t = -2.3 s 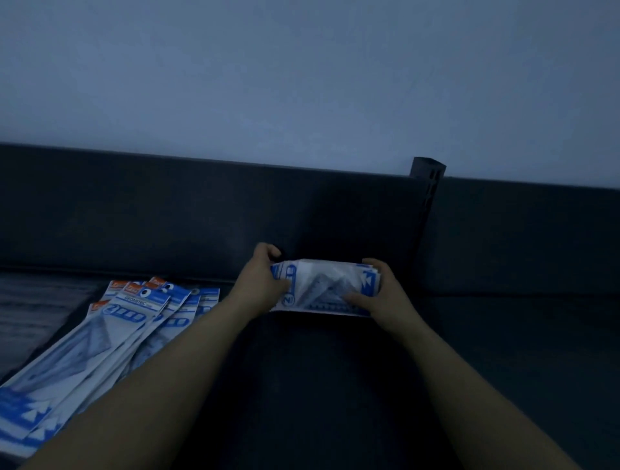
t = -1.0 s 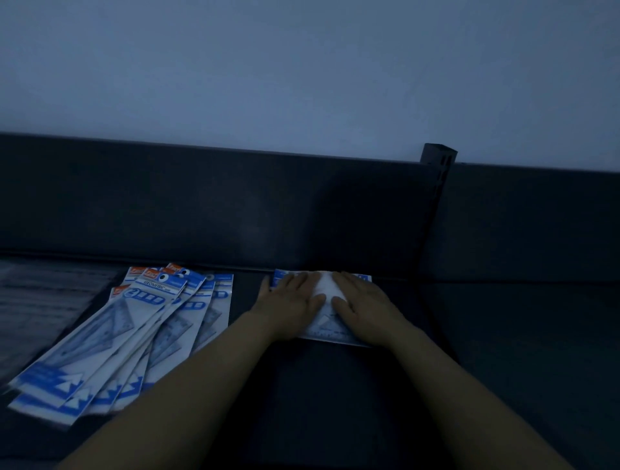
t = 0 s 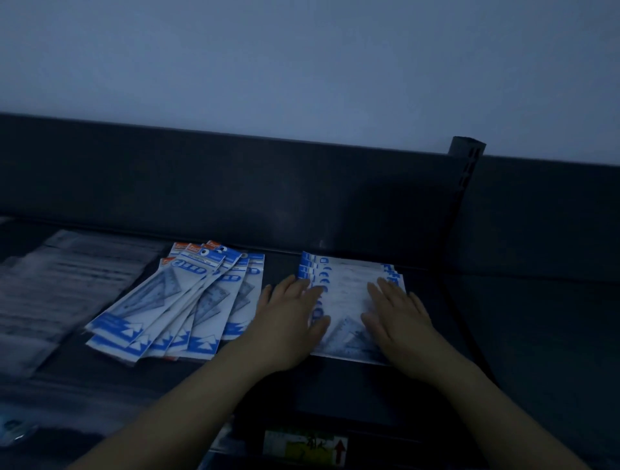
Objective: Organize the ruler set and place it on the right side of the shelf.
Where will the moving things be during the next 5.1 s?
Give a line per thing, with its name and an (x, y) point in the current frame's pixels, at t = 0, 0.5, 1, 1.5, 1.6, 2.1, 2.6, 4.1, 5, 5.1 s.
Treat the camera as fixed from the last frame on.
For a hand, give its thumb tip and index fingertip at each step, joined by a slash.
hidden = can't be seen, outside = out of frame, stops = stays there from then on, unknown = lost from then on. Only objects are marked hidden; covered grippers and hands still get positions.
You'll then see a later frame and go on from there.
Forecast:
stack of blue-and-white triangle ruler packs: (351, 305) (336, 303) stops
stack of blue-and-white triangle ruler packs: (160, 296) (160, 296) (95, 275) (92, 293) (96, 291) (117, 283) (86, 289) (92, 283) (117, 299) (98, 294)
left hand: (329, 312)/(324, 278) (173, 312)/(143, 291) (115, 276)/(120, 272) (115, 292)/(116, 281) (116, 292)/(120, 281) (129, 283)/(136, 272) (91, 275)/(102, 273) (114, 288)/(115, 267) (128, 289)/(128, 271) (114, 287)/(110, 266)
right hand: (363, 310)/(370, 278) (232, 299)/(239, 269) (161, 304)/(198, 306) (177, 304)/(208, 299) (199, 301)/(208, 303) (177, 271)/(176, 278) (191, 276)/(204, 292) (182, 288)/(185, 300) (174, 279)/(177, 298) (183, 284)/(198, 295)

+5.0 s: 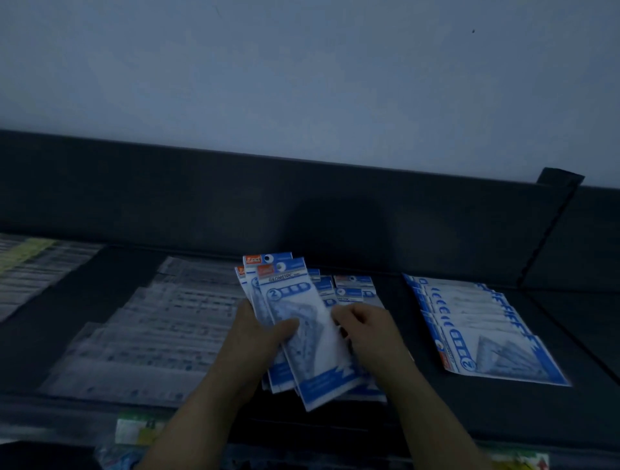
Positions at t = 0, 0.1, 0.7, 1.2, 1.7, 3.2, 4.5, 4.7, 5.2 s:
stack of blue-and-white triangle ruler packs: (300, 329) (280, 326) (271, 331) (275, 336) (280, 339) (518, 349) (531, 390) (523, 383) (523, 383)
left hand: (293, 319)/(279, 300) (274, 317)/(260, 296) (261, 320)/(255, 301) (269, 318)/(264, 303) (281, 332)/(268, 310) (472, 333)/(461, 309) (516, 368)/(462, 327) (475, 346)/(447, 326) (318, 318)/(294, 312)
right hand: (336, 307)/(334, 325) (341, 312)/(349, 322) (316, 343)/(347, 320) (343, 308)/(349, 308) (338, 349)/(357, 327) (541, 362)/(515, 335) (554, 379)/(540, 328) (526, 364)/(511, 328) (393, 332)/(387, 334)

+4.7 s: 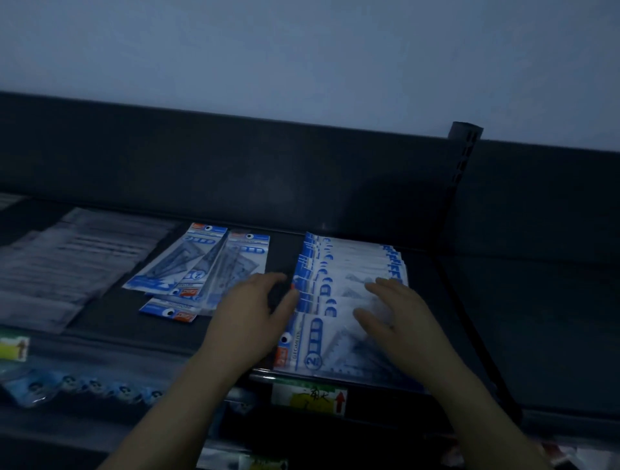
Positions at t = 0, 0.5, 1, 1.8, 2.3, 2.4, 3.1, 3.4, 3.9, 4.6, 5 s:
stack of blue-and-white triangle ruler packs: (176, 260) (176, 260) (165, 240) (156, 248) (164, 235) (160, 235) (103, 237) (88, 235) (116, 250) (141, 254) (126, 250)
clear straight ruler in plastic sleeve: (219, 276) (219, 276) (219, 260) (214, 252) hidden hidden hidden (156, 226) stops
left hand: (296, 287)/(287, 270) (186, 263)/(168, 258) (183, 251)/(178, 242) (165, 246)/(168, 240) (178, 234)/(184, 236) (171, 239)/(173, 232) (114, 240)/(115, 234) (98, 240)/(104, 233) (126, 251)/(139, 254) (152, 262)/(162, 257) (145, 261)/(146, 260)
right hand: (354, 309)/(361, 277) (238, 275)/(240, 279) (216, 272)/(241, 266) (241, 246)/(245, 270) (208, 234)/(203, 250) (204, 233)/(199, 247) (171, 273)/(200, 277) (194, 246)/(189, 248) (186, 230)/(173, 226) (207, 272)/(213, 279) (211, 271)/(212, 274)

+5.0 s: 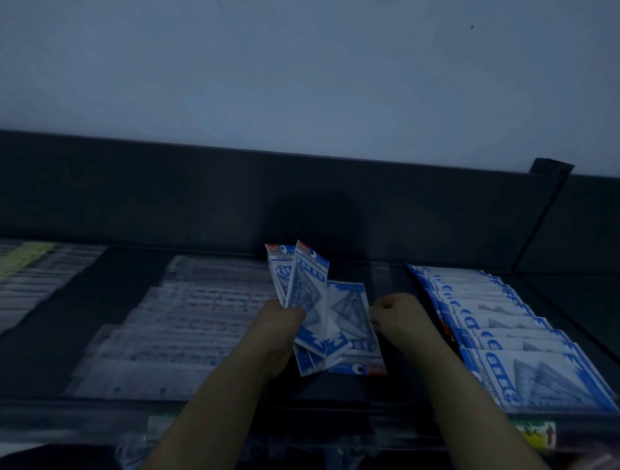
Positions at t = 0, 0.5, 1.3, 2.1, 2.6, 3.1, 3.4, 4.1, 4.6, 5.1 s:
stack of blue-and-white triangle ruler packs: (306, 305) (319, 311) (316, 307) (325, 332) (323, 308) (343, 311) (350, 296) (437, 338) (527, 374) (529, 372)
blue-and-white triangle ruler pack: (353, 326) (363, 341) (369, 346) (388, 374) (399, 351) (355, 317) (363, 293) (459, 334) (570, 371) (587, 380)
left hand: (303, 312)/(307, 311) (314, 321)/(317, 319) (312, 310)/(314, 305) (315, 330)/(319, 320) (312, 312)/(307, 294) (339, 310)/(331, 289) (335, 298)/(281, 263) (402, 333)/(401, 312) (509, 367)/(495, 340) (524, 358)/(478, 299)
right hand: (363, 316)/(374, 319) (357, 319)/(361, 333) (356, 287)/(376, 253) (389, 348)/(407, 336) (400, 338)/(414, 315) (350, 323)/(343, 296) (383, 318)/(358, 283) (481, 340)/(478, 316) (573, 389)/(554, 351) (570, 378)/(544, 316)

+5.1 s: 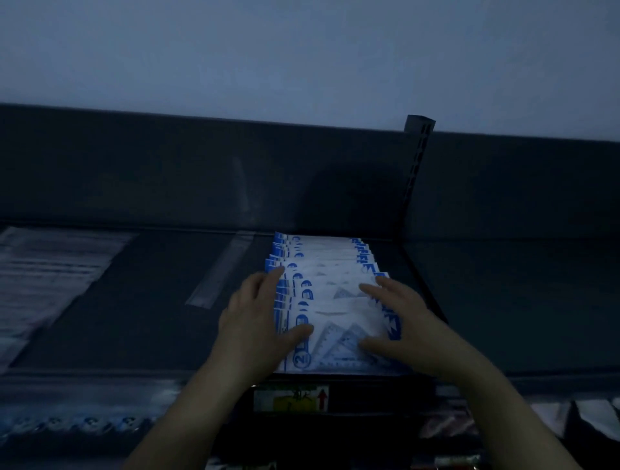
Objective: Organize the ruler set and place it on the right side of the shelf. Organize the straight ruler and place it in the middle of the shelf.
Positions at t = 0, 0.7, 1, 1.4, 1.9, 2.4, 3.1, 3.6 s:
clear straight ruler in plastic sleeve: (221, 269) (221, 269) (221, 269) (230, 260) (180, 232) (4, 268) outside outside
left hand: (313, 322)/(286, 263) (294, 278)/(279, 255) (286, 264)/(272, 245) (220, 272)/(209, 274) (185, 257)/(164, 262) outside outside outside
right hand: (357, 341)/(358, 280) (374, 287)/(387, 265) (362, 276)/(368, 262) (307, 260)/(330, 228) (182, 270)/(200, 251) (68, 296)/(58, 307) outside outside/(15, 291)

